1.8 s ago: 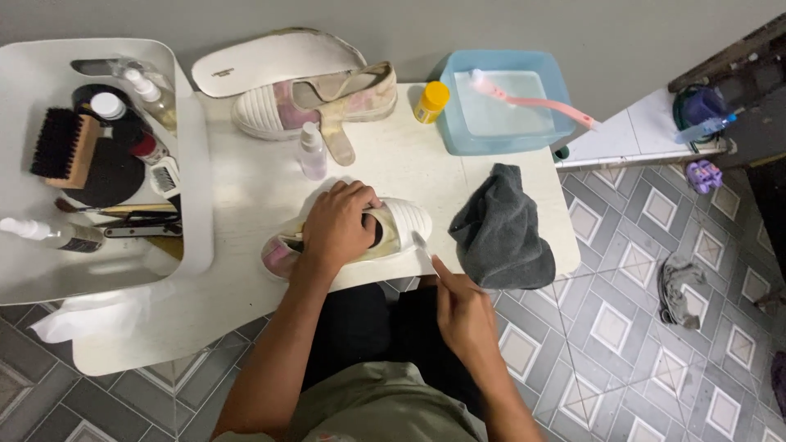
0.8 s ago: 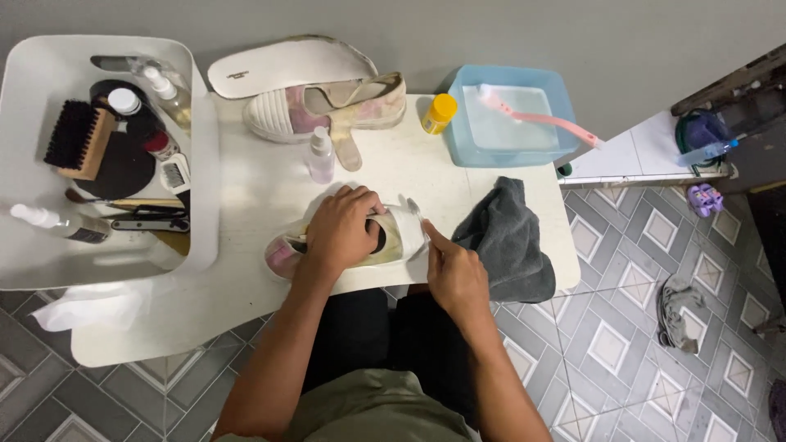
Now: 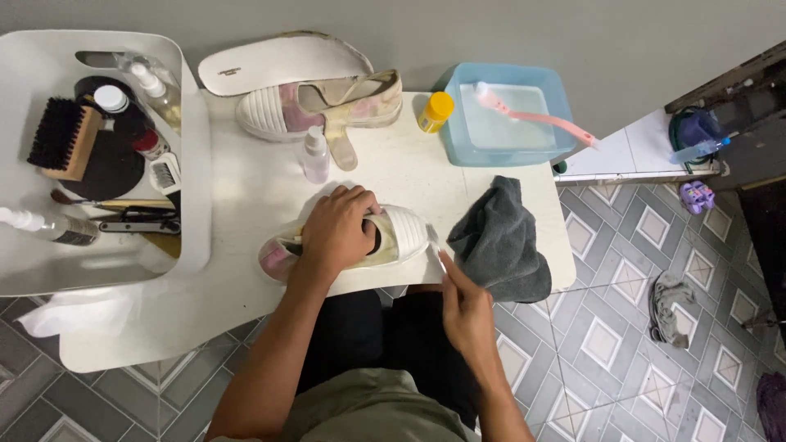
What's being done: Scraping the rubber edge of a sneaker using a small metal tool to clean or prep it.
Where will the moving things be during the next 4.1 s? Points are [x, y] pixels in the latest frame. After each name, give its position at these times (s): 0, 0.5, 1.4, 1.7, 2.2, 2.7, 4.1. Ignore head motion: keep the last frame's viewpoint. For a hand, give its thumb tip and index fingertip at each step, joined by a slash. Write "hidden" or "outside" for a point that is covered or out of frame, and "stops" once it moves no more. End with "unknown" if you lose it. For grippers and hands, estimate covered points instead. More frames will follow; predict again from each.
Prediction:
small toothbrush-like cleaning tool: [436, 248] [379, 285] [410, 275] [428, 272] [416, 216] [423, 214] [408, 228]
right hand: [446, 283]/[440, 254] [405, 317]/[393, 291] [431, 297]/[420, 282] [448, 300]/[441, 281] [436, 243]/[428, 224] [441, 245]/[434, 227] [417, 254]/[408, 234]

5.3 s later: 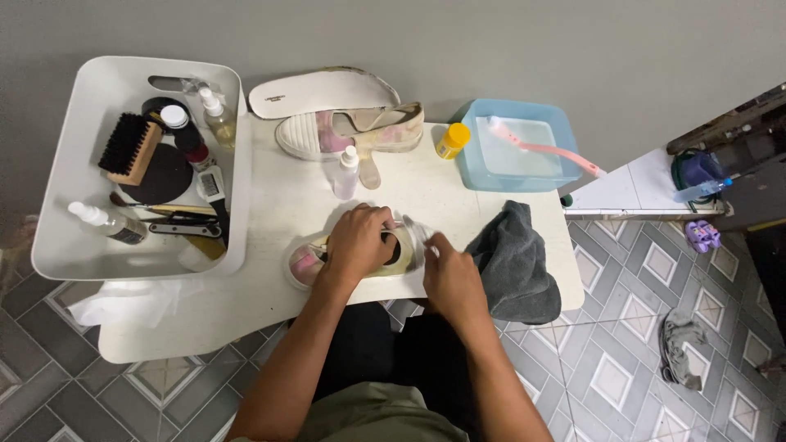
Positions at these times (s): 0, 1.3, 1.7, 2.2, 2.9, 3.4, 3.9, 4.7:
small toothbrush-like cleaning tool: [422, 236] [428, 247] [436, 253] [429, 236] [441, 256] [426, 233] [440, 250] [444, 251]
right hand: [432, 255]/[427, 251] [432, 262]/[429, 258] [449, 272]/[443, 268] [440, 252]/[435, 248] [444, 270]/[441, 266] [438, 252]/[434, 249] [452, 270]/[446, 266] [455, 273]/[450, 270]

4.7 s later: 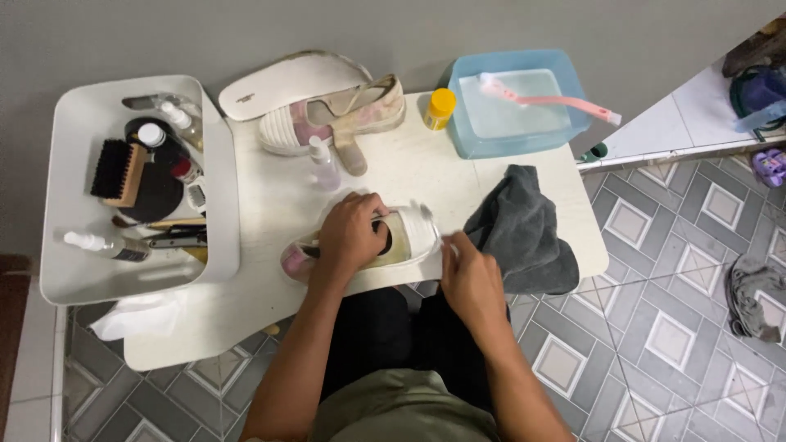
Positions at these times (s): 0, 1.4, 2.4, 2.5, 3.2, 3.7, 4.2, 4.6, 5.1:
small toothbrush-like cleaning tool: [435, 228] [451, 259] [421, 217] [429, 233] [419, 253] [415, 220] [409, 207] [436, 232] [443, 255]
right hand: [448, 250]/[443, 248] [459, 281]/[454, 280] [432, 241]/[429, 237] [431, 250]/[427, 245] [427, 269]/[423, 264] [422, 239]/[418, 234] [424, 230]/[421, 224] [447, 242]/[443, 238] [457, 274]/[455, 270]

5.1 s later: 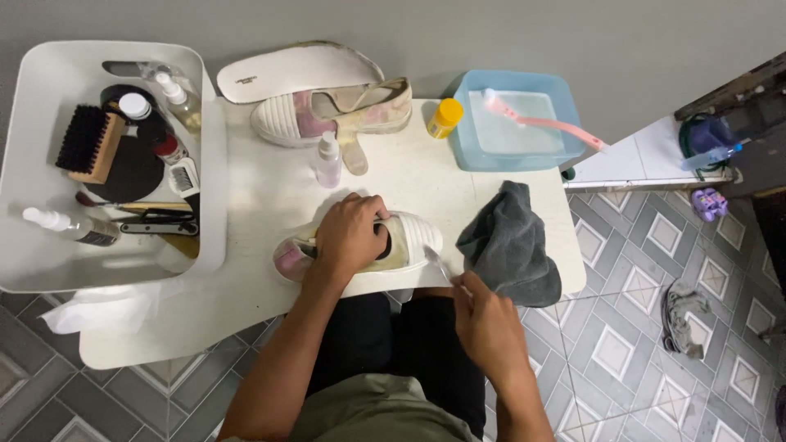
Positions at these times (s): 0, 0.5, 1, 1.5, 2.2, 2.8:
small toothbrush-like cleaning tool: [443, 268] [444, 265] [451, 245] [441, 240] [425, 273] [418, 284]
right hand: [457, 288]/[453, 282] [454, 286]/[450, 277] [459, 267]/[455, 266] [447, 263]/[442, 259] [430, 294]/[429, 298] [427, 308]/[422, 303]

